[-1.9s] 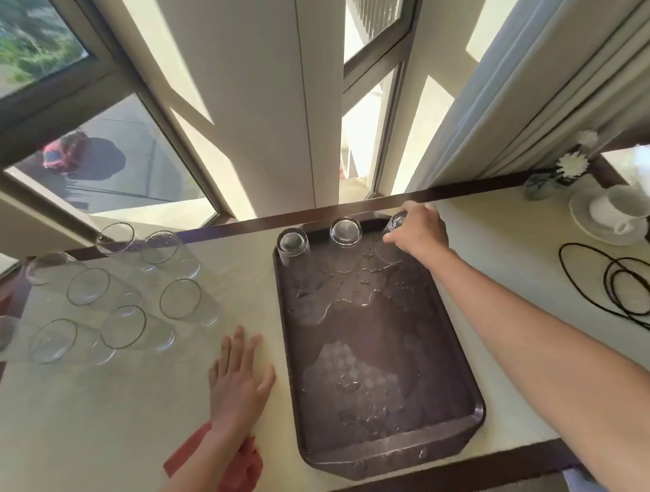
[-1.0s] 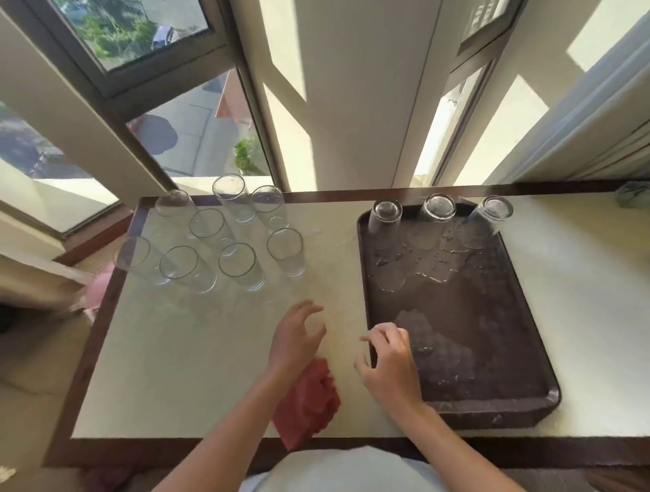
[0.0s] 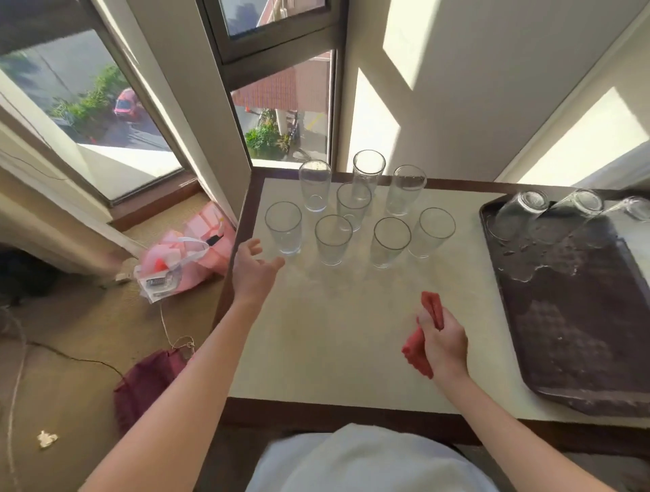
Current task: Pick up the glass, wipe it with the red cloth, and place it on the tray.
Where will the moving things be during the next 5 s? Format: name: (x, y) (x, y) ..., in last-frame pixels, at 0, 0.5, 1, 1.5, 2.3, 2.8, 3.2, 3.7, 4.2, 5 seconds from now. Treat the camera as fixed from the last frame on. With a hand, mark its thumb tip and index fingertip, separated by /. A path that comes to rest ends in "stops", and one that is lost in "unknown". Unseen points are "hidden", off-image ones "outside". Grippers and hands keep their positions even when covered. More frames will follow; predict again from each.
red cloth: (424, 337) (402, 338) (412, 351) (443, 350) (552, 352) (542, 318) (524, 335) (537, 329) (550, 323) (562, 335)
clear drinking glass: (285, 227) (282, 229) (317, 331) (420, 374) (502, 337) (509, 319) (510, 338) (509, 336) (524, 324) (528, 344)
left hand: (284, 259)/(260, 242) (301, 240)/(279, 227) (333, 332)/(319, 306) (434, 358)/(429, 341) (521, 323)/(472, 301) (523, 301)/(497, 291) (514, 322)/(471, 291) (499, 301)/(492, 291) (553, 303)/(470, 265) (582, 320)/(500, 285)
right hand: (421, 309)/(417, 318) (410, 310)/(395, 308) (414, 314)/(394, 315) (452, 337)/(453, 311) (562, 316)/(521, 320) (530, 296)/(513, 259) (522, 292)/(489, 273) (538, 309)/(522, 271) (549, 307)/(538, 259) (567, 325)/(517, 289)

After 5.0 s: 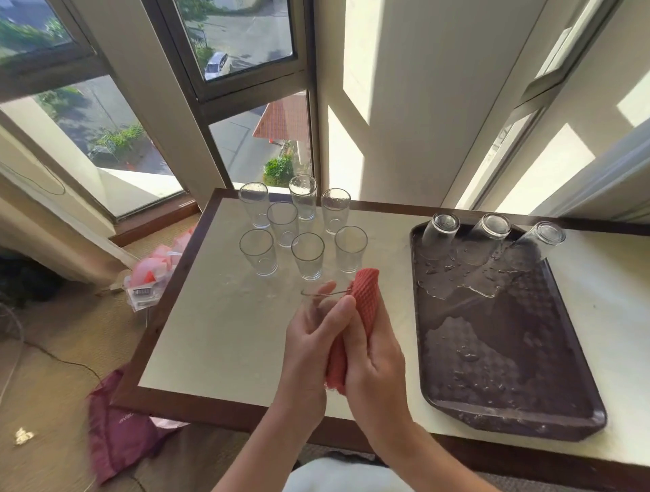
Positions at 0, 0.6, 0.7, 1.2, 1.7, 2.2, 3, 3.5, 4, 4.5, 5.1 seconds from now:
red cloth: (353, 323) (365, 363) (359, 365) (367, 354) (345, 317) (344, 354) (370, 341) stops
clear drinking glass: (327, 330) (334, 328) (327, 321) (320, 325) (337, 360) (330, 363) (375, 353) (425, 337) (452, 269) stops
left hand: (358, 308)/(347, 287) (375, 347)/(336, 290) (370, 339)/(328, 285) (347, 355)/(323, 290) (358, 392)/(344, 334) (356, 388)/(342, 334) (388, 356)/(358, 318) (419, 336)/(389, 319) (358, 323)/(343, 308) (357, 323)/(343, 309) (376, 270)/(330, 254)
right hand: (345, 312)/(339, 286) (366, 304)/(333, 316) (361, 309)/(327, 320) (375, 317)/(353, 329) (337, 311)/(321, 318) (334, 312)/(323, 334) (406, 338)/(387, 341) (440, 329)/(435, 326) (444, 267)/(459, 247) (436, 271)/(466, 244) (396, 340)/(405, 310)

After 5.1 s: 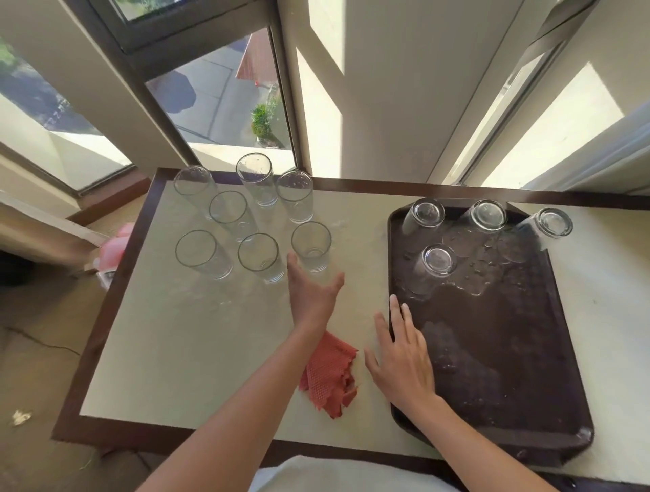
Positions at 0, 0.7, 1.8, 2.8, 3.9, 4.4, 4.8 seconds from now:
red cloth: (329, 372) (329, 372) (311, 371) (288, 402) (259, 455) (269, 427) (260, 433)
clear drinking glass: (312, 246) (302, 309) (197, 396) (275, 405) (256, 417) (258, 413) (246, 418)
left hand: (343, 273)/(291, 253) (317, 306)/(282, 290) (188, 398)/(210, 350) (274, 368)/(275, 328) (269, 373)/(294, 356) (284, 369)/(297, 349) (263, 383)/(282, 345)
right hand: (367, 351)/(378, 315) (378, 353)/(382, 317) (326, 356)/(317, 342) (304, 350)/(300, 307) (295, 389)/(285, 342) (290, 365)/(295, 324) (283, 372)/(279, 336)

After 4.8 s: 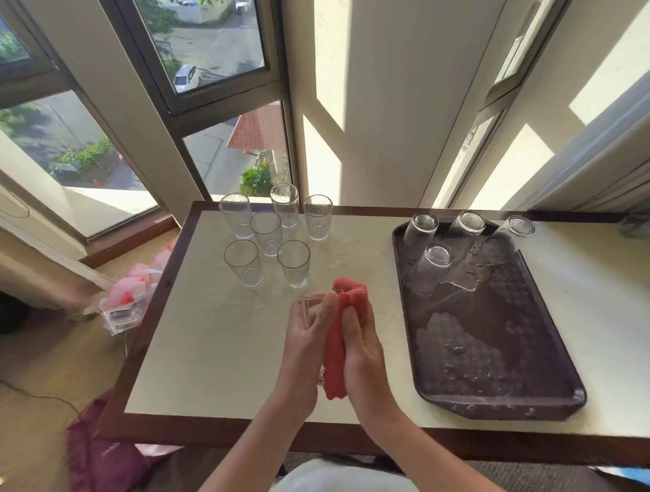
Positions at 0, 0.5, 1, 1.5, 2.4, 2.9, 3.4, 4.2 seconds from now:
red cloth: (340, 333) (352, 321) (364, 349) (377, 354) (344, 352) (357, 340) (360, 376) (360, 376)
clear drinking glass: (321, 338) (331, 336) (335, 322) (344, 333) (319, 376) (300, 368) (387, 351) (489, 288)
left hand: (343, 293)/(336, 298) (359, 298)/(346, 296) (375, 340)/(337, 287) (382, 345)/(342, 298) (346, 392)/(338, 352) (330, 381)/(307, 339) (413, 360)/(381, 325) (378, 355)/(356, 320)
right hand: (347, 303)/(335, 288) (357, 290)/(341, 280) (367, 298)/(330, 308) (380, 312)/(343, 322) (333, 343)/(324, 333) (350, 355)/(354, 333) (415, 348)/(390, 346) (485, 290)/(490, 270)

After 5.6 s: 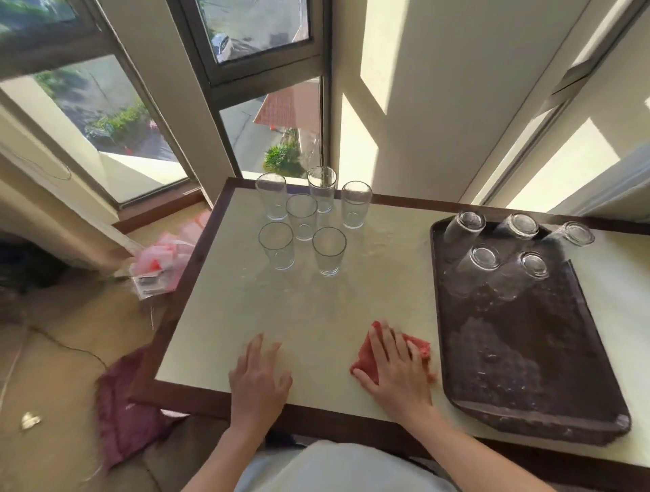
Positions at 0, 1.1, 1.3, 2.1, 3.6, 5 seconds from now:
red cloth: (392, 355) (353, 338) (358, 339) (388, 324) (403, 303) (411, 299)
clear drinking glass: (277, 246) (275, 245) (265, 275) (380, 324) (406, 337) (410, 339)
left hand: (286, 382)/(280, 351) (291, 261)/(275, 237) (277, 276)/(270, 258) (390, 290)/(396, 295) (421, 294)/(396, 265) (425, 305)/(402, 269)
right hand: (356, 372)/(374, 338) (365, 298)/(348, 300) (373, 298)/(354, 300) (403, 284)/(388, 266) (432, 276)/(413, 261) (440, 285)/(410, 275)

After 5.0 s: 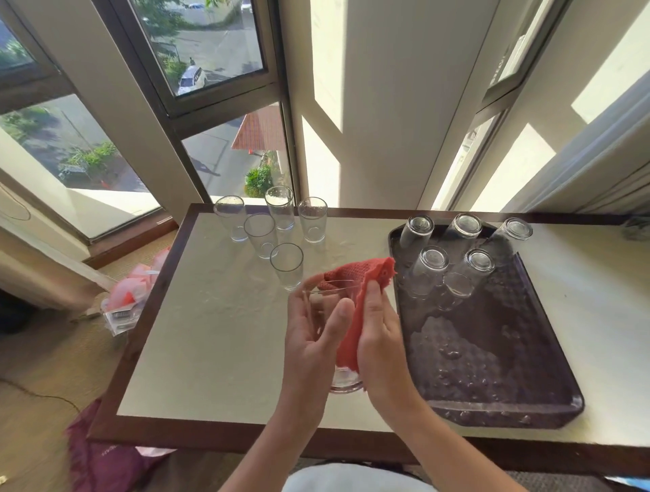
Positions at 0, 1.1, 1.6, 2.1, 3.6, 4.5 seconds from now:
red cloth: (359, 304) (353, 295) (348, 310) (338, 376) (333, 338) (355, 355)
clear drinking glass: (337, 340) (323, 332) (316, 328) (341, 316) (317, 359) (312, 361)
left hand: (350, 306)/(335, 275) (338, 293)/(328, 272) (350, 301)/(305, 272) (363, 335)/(334, 269) (349, 382)/(334, 351) (333, 362)/(315, 328)
right hand: (367, 287)/(342, 280) (332, 307)/(332, 271) (357, 281)/(331, 284) (341, 303)/(314, 310) (336, 315)/(316, 328) (352, 341)/(342, 337)

